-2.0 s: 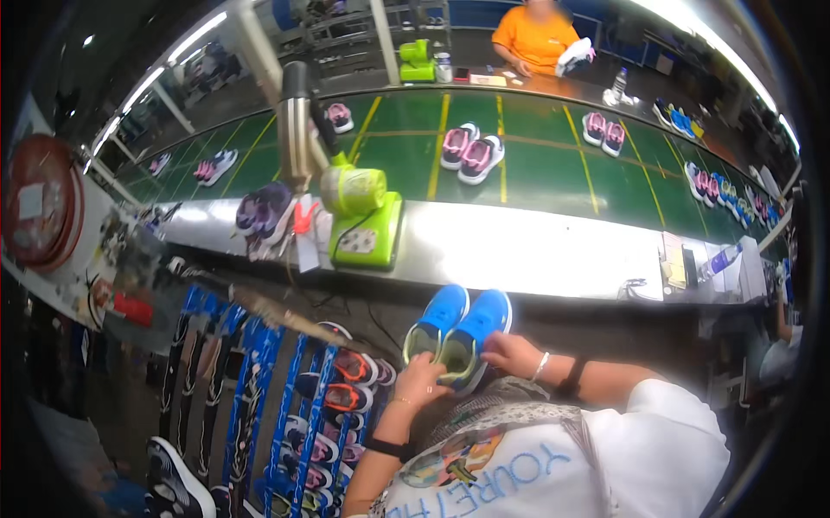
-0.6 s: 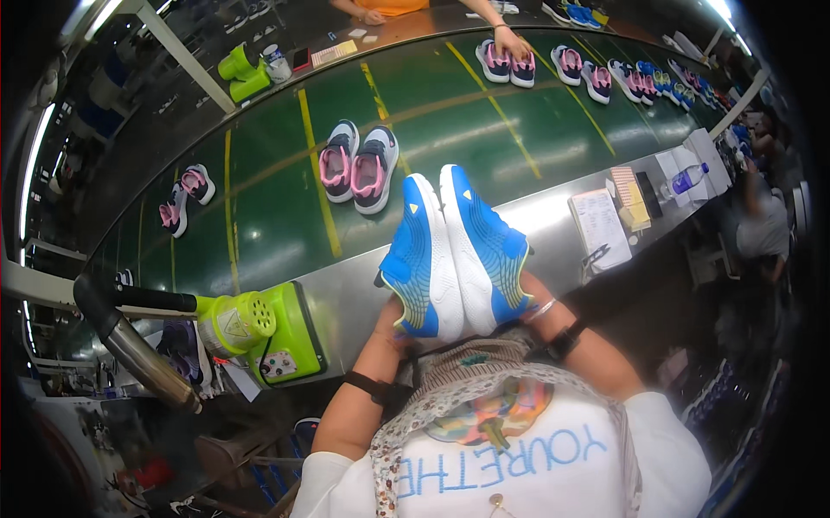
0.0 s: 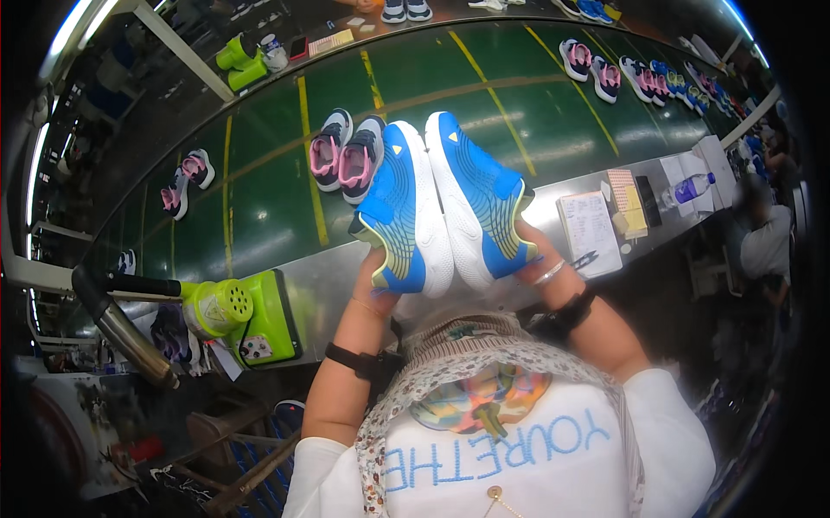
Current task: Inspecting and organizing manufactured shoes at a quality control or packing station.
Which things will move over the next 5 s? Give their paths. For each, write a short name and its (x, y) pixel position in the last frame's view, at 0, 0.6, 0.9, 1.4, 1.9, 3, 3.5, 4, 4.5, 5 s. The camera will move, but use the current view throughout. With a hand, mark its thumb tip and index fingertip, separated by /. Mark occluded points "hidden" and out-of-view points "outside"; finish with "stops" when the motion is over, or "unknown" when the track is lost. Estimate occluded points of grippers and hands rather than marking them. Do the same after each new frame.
blue sneaker with lime lining: (405, 214) (384, 279) (381, 270) (381, 270) (381, 270) (381, 270) (381, 270) (381, 270) (381, 270) (342, 288)
blue sneaker with lime lining: (477, 201) (498, 193) (492, 198) (482, 205) (506, 197) (533, 152) (500, 156) (456, 157) (430, 166) (410, 252)
small red sticker: hidden hidden hidden hidden hidden hidden hidden (503, 176) (456, 196) hidden
left hand: (396, 236)/(409, 222) (373, 303)/(360, 281) (411, 276)/(383, 225) (485, 246)/(453, 177) (519, 229)/(480, 171) (546, 200)/(504, 127) (490, 174)/(451, 148) (489, 209)/(438, 158) (467, 216)/(413, 174) (382, 328)/(357, 306)
right hand: (505, 226)/(488, 205) (515, 198)/(491, 192) (509, 197)/(481, 192) (541, 212)/(525, 218) (626, 206)/(629, 205) (624, 198)/(623, 201) (620, 153)/(620, 153) (525, 193)/(524, 172) (509, 208)/(500, 188) (428, 293)/(417, 271)

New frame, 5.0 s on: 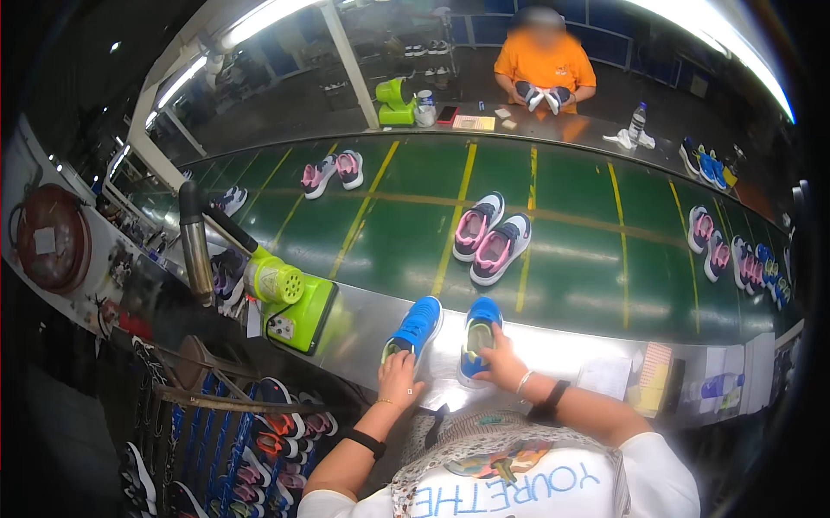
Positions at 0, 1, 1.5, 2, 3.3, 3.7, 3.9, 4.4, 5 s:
blue sneaker with lime lining: (412, 334) (358, 413) (117, 468) (133, 456) stops
blue sneaker with lime lining: (481, 337) (393, 391) (137, 457) (139, 429) stops
navy and pink sneaker: hidden hidden hidden hidden (282, 489) (345, 424) (406, 365) (462, 358) (446, 354)
navy and pink sneaker: hidden hidden hidden hidden (293, 472) (371, 414) (437, 355) (502, 355) (502, 343)
left hand: (423, 383)/(415, 354) (390, 429)/(381, 410) (180, 513)/(157, 499) (184, 464)/(180, 463) (304, 472)/(304, 479) (388, 452)/(380, 443) (454, 406)/(443, 396) (457, 379)/(441, 358) (433, 370)/(449, 358)
right hand: (477, 376)/(479, 354) (479, 376)/(476, 382) (391, 394)/(394, 397) (380, 412)/(383, 412) (444, 429)/(451, 427) (458, 406)/(455, 400) (489, 376)/(489, 360) (514, 372)/(514, 344) (517, 359)/(506, 342)

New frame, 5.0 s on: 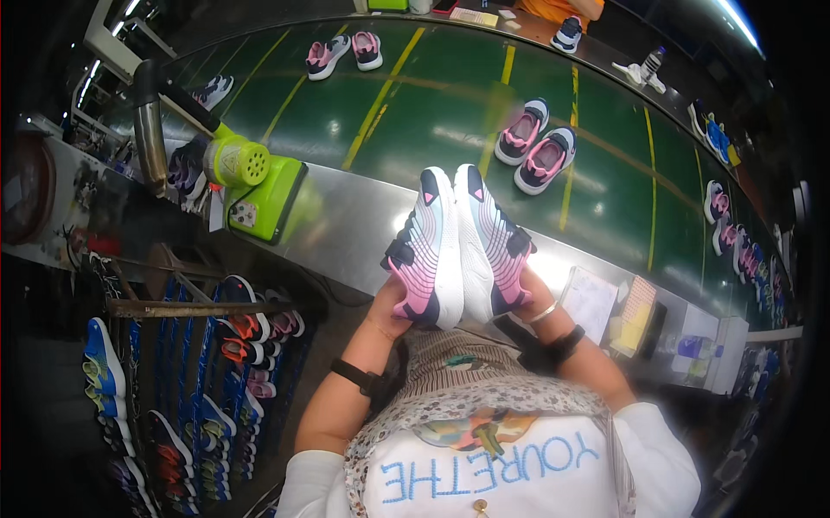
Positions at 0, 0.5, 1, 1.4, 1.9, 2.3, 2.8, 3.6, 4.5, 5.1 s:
navy and pink sneaker: (427, 249) (440, 248) (436, 248) (439, 246) (445, 240) (445, 242) (445, 251) (500, 240) (528, 255) (461, 253)
navy and pink sneaker: (490, 243) (513, 245) (522, 254) (521, 254) (522, 248) (504, 246) (489, 248) (539, 182) (584, 202) (514, 253)
left hand: (412, 266)/(429, 255) (391, 251)/(449, 252) (393, 248)/(430, 242) (417, 242)/(428, 218) (426, 232)/(455, 227) (424, 242)/(436, 234) (426, 278)/(425, 260) (423, 233)/(420, 215) (511, 217)/(509, 198) (490, 291)/(499, 286)
right hand: (506, 264)/(494, 244) (553, 258)/(505, 250) (558, 256)/(531, 236) (554, 259)/(542, 231) (542, 236)/(515, 231) (535, 240)/(508, 238) (466, 292)/(468, 277) (596, 229)/(544, 212) (614, 216)/(588, 202) (489, 310)/(485, 292)

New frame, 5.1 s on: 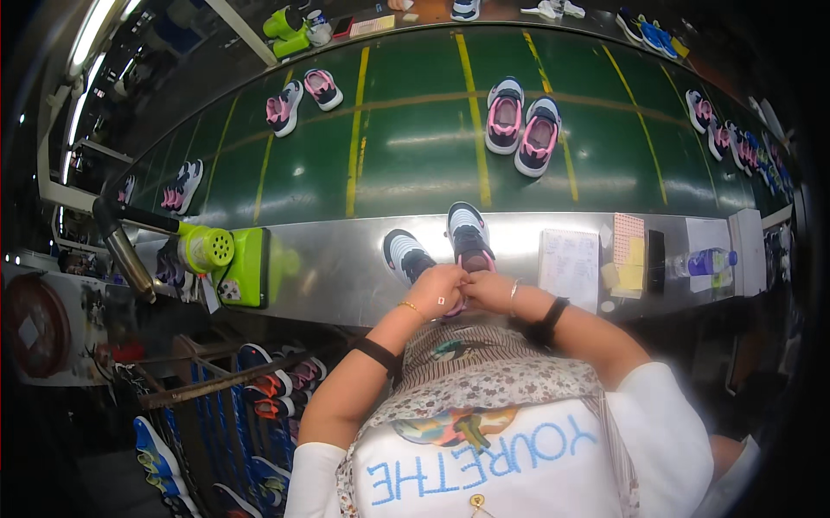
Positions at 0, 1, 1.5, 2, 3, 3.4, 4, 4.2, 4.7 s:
navy and pink sneaker: (471, 242) (453, 240) (448, 238) (475, 246) (461, 253) (470, 253) (472, 250) (473, 251) (501, 259)
left hand: (456, 288)/(465, 280) (487, 329)/(481, 309) (459, 329)/(473, 318) (480, 313)/(476, 295) (464, 314)/(462, 293) (472, 315)/(469, 296) (474, 316)/(473, 296) (477, 317)/(477, 295) (489, 325)/(497, 287)
right hand: (468, 305)/(459, 289) (523, 295)/(526, 262) (513, 299)/(519, 270) (555, 265)/(559, 252) (623, 255)/(620, 254) (621, 257)/(619, 257) (621, 257)/(620, 256) (620, 255)/(619, 255) (581, 293)/(581, 285)

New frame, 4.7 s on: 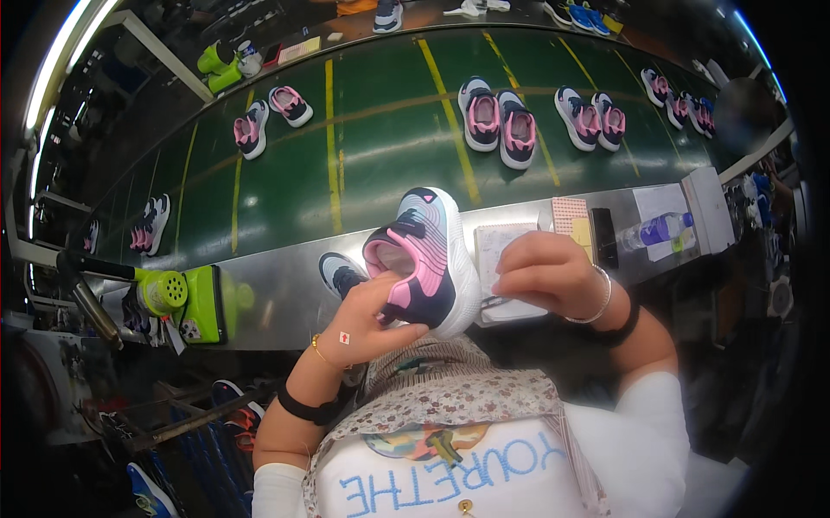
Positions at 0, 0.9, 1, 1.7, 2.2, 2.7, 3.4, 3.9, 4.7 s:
navy and pink sneaker: (342, 275) (342, 275) (342, 275) (331, 303) (272, 322) (122, 476) (144, 479) stops
navy and pink sneaker: (421, 263) (404, 262) (404, 264) (373, 298) (294, 304) (97, 463) (123, 448) stops
larger navy and pink sneaker: (479, 114) (479, 114) (479, 114) (479, 127) (399, 180) (371, 236) (355, 260) (364, 253) (321, 265)
larger navy and pink sneaker: (516, 129) (516, 129) (516, 129) (507, 160) (445, 204) (400, 222) (388, 268) (412, 251) (397, 235)
left hand: (420, 330)/(423, 291) (411, 315)/(409, 305) (408, 319)/(408, 309) (377, 346)/(365, 332) (325, 343)/(304, 340) (116, 467)/(123, 469) (260, 357)/(254, 347) (365, 286)/(349, 261) (318, 299)/(341, 281)
right hand: (510, 286)/(507, 278) (502, 204)/(501, 171) (509, 197)/(508, 165) (488, 143)/(493, 134) (435, 193)/(432, 185) (412, 259)/(410, 242) (418, 266)/(417, 240) (441, 271)/(433, 250) (409, 261)/(396, 242)

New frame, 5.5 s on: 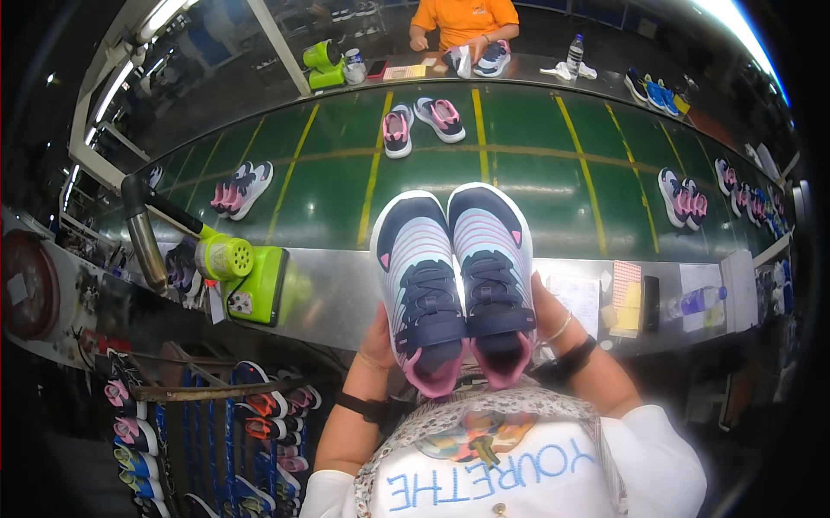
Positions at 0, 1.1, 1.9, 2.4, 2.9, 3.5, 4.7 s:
larger navy and pink sneaker: (420, 287) (414, 290) (423, 292) (434, 290) (436, 295) (430, 285) (440, 293)
larger navy and pink sneaker: (494, 281) (501, 281) (492, 280) (480, 282) (478, 287) (495, 284) (480, 273)
left hand: (373, 299)/(417, 291) (386, 286)/(401, 264) (439, 301)/(442, 284) (408, 303)/(401, 293) (418, 318)/(417, 308) (452, 317)/(450, 288) (401, 319)/(410, 312)
right hand: (534, 269)/(494, 271) (530, 266)/(515, 248) (505, 261)/(480, 261) (506, 275)/(503, 269) (486, 346)/(487, 334) (488, 351)/(491, 333) (469, 329)/(479, 305)

